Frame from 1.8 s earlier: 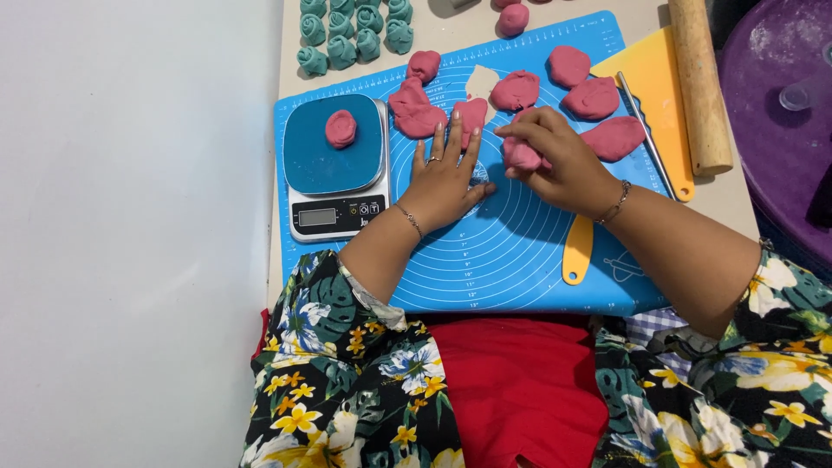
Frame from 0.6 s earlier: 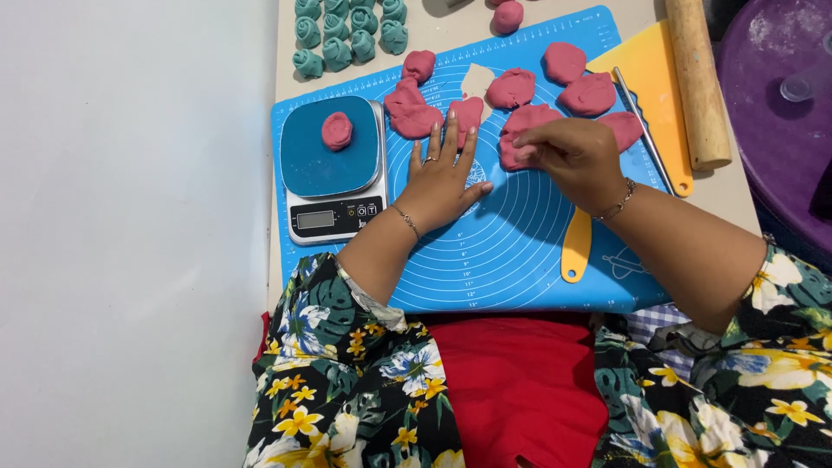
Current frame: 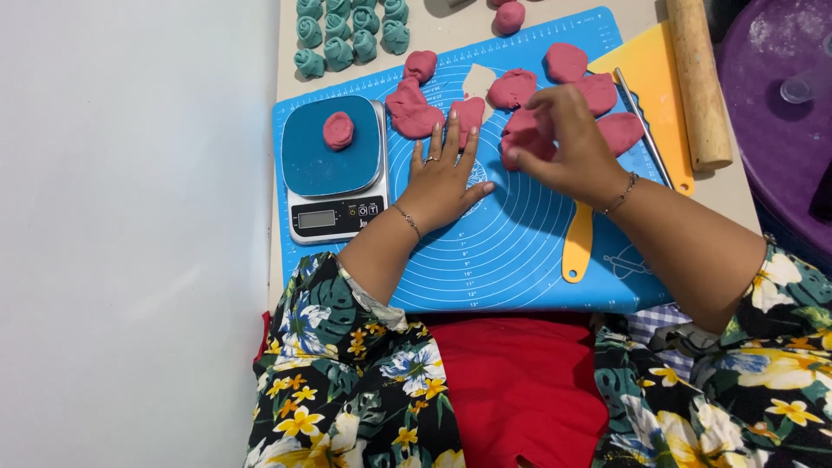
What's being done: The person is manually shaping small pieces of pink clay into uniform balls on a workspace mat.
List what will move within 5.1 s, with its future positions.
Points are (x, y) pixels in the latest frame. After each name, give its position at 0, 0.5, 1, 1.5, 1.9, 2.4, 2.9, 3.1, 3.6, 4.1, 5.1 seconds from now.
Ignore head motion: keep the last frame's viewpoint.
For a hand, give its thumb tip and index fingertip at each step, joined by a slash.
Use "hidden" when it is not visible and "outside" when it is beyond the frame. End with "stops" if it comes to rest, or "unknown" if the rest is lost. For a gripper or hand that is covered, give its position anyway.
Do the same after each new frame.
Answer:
small pink clay ball: (543, 127) (526, 129) (530, 126) (515, 131) (540, 127) (541, 124) (529, 140) (523, 138) (505, 157) (478, 144) (458, 151)
left hand: (494, 184)/(475, 128) (490, 183)/(476, 131) (491, 183)/(475, 131) (491, 184)/(476, 130) (491, 183)/(476, 130) (492, 182)/(476, 130) (492, 182)/(475, 130) (498, 172)/(475, 128) (503, 169)/(500, 126) (465, 149)/(474, 153) (455, 164)/(480, 160)
right hand: (509, 154)/(526, 104) (515, 148)/(514, 102) (532, 126)/(515, 110) (507, 156)/(507, 108) (522, 138)/(524, 119) (543, 134)/(517, 114) (525, 159)/(516, 135) (518, 156)/(511, 119) (509, 159)/(502, 114) (524, 146)/(516, 139) (540, 107)/(549, 111)

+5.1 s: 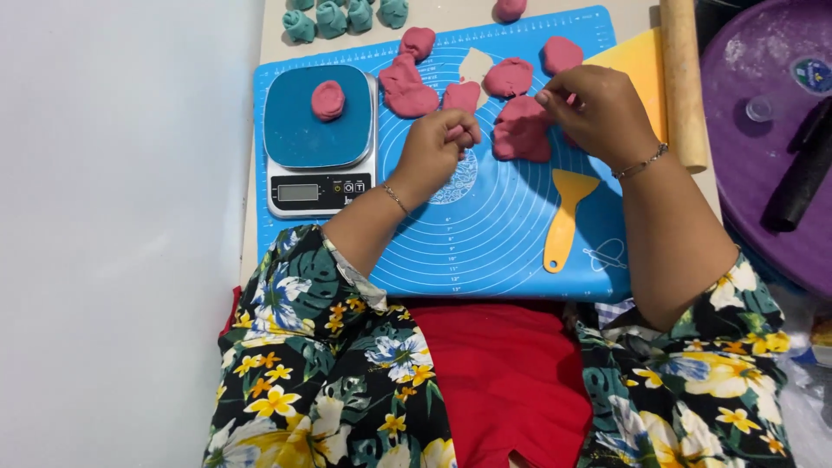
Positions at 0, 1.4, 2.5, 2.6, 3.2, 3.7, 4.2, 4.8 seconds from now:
small pink clay ball: (456, 133) (468, 116) (469, 141) (462, 133) (466, 125) (460, 118) (469, 133) (472, 134)
left hand: (452, 146)/(478, 144) (478, 134)/(475, 86) (485, 139)/(498, 132) (477, 132)/(489, 123) (471, 127)/(488, 104) (479, 131)/(464, 83) (477, 121)/(482, 136) (494, 155)/(492, 100)
right hand: (540, 96)/(547, 102) (515, 136)/(509, 131) (512, 143)/(505, 137) (512, 141)/(504, 135) (507, 139)/(505, 135) (509, 141)/(505, 136) (513, 133)/(506, 122) (507, 137)/(503, 130)

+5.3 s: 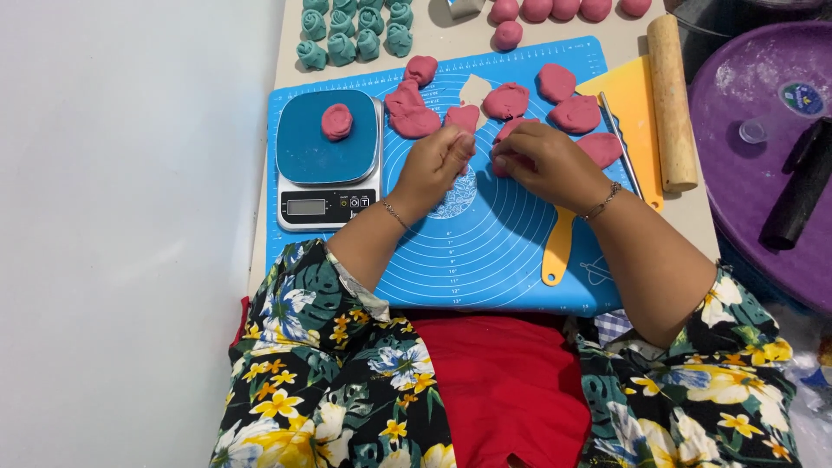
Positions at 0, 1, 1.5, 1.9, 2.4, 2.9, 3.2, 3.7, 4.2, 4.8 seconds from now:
small pink clay ball: (464, 147) (465, 156) (459, 149) (464, 158) (460, 151) (442, 152) (454, 150) (473, 149) (487, 168) (503, 148)
left hand: (471, 137)/(473, 156) (474, 150)/(494, 142) (473, 153)/(481, 129) (488, 164)/(492, 137) (489, 165)/(483, 132) (467, 133)/(466, 155) (437, 114)/(441, 172) (481, 162)/(467, 108) (478, 156)/(471, 114) (480, 148)/(490, 139)
right hand: (498, 162)/(493, 155) (502, 166)/(492, 157) (502, 167)/(492, 158) (501, 167)/(491, 159) (500, 167)/(492, 161) (499, 166)/(492, 161) (499, 167)/(492, 161) (497, 177)/(489, 131) (487, 190)/(474, 139) (514, 151)/(497, 131)

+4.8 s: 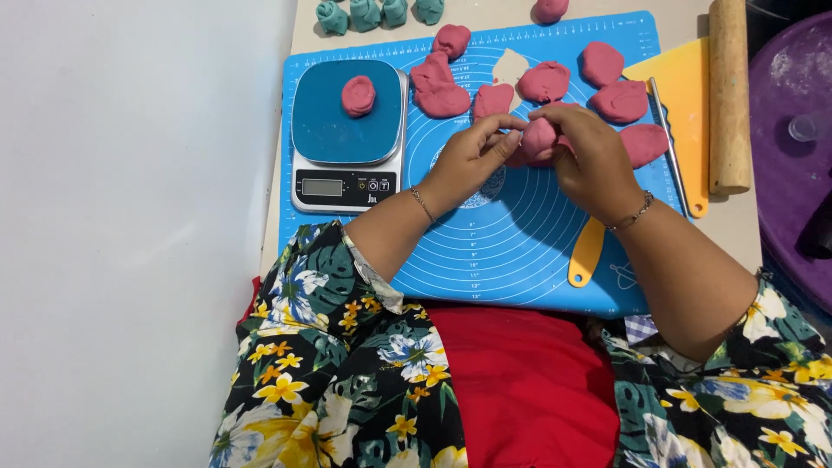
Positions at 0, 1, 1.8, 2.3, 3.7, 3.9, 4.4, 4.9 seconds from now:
small pink clay ball: (538, 137) (511, 134) (497, 126) (506, 131) (512, 142) (519, 157) hidden hidden
left hand: (512, 135)/(524, 125) (519, 137)/(520, 117) (515, 137)/(507, 116) (524, 149)/(514, 107) (523, 140)/(511, 108) (512, 127)/(518, 112) (461, 127)/(473, 86) (452, 139)/(465, 89)
right hand: (549, 140)/(533, 117) (519, 157)/(509, 112) (523, 153)/(517, 125) (535, 138)/(527, 115) (520, 170)/(522, 103) (519, 172)/(509, 129) (489, 197)/(460, 166) (504, 194)/(459, 183)

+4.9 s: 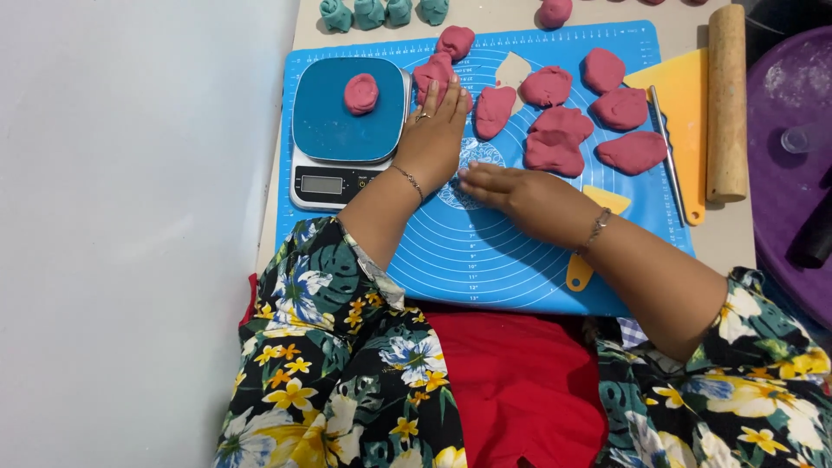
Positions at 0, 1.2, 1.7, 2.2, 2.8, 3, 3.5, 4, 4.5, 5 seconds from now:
small pink clay ball: hidden (490, 192) (487, 191) (496, 194) (498, 192) (498, 192) (500, 190) (489, 198) (478, 204) hidden
right hand: (506, 198)/(461, 187) (509, 179)/(486, 159) (492, 200)/(477, 177) (497, 205)/(482, 183) (484, 195)/(465, 159) (521, 213)/(472, 215) (541, 147)/(528, 138) (491, 212)/(475, 181) (481, 212)/(458, 192) (488, 209)/(459, 190)

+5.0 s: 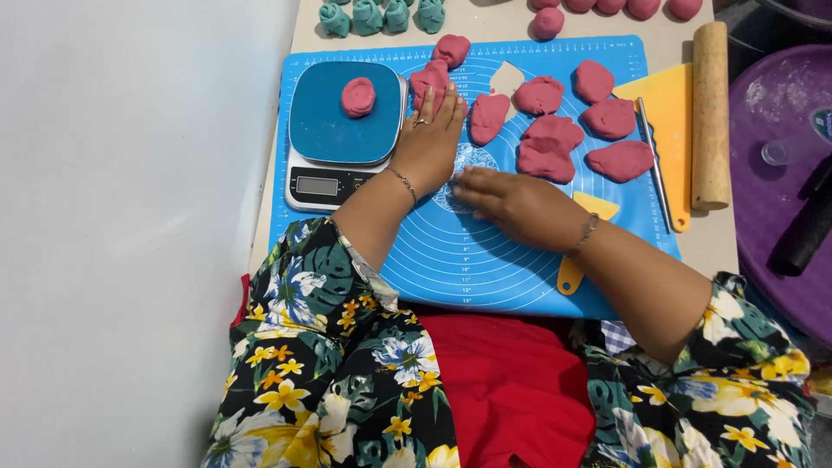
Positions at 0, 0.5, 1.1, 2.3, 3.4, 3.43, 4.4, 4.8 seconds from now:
right hand: (481, 213)/(453, 193) (499, 205)/(460, 204) (505, 208)/(479, 191) (514, 201)/(474, 179) (491, 200)/(472, 176) (494, 200)/(475, 175) (507, 202)/(481, 185) (501, 208)/(474, 199)

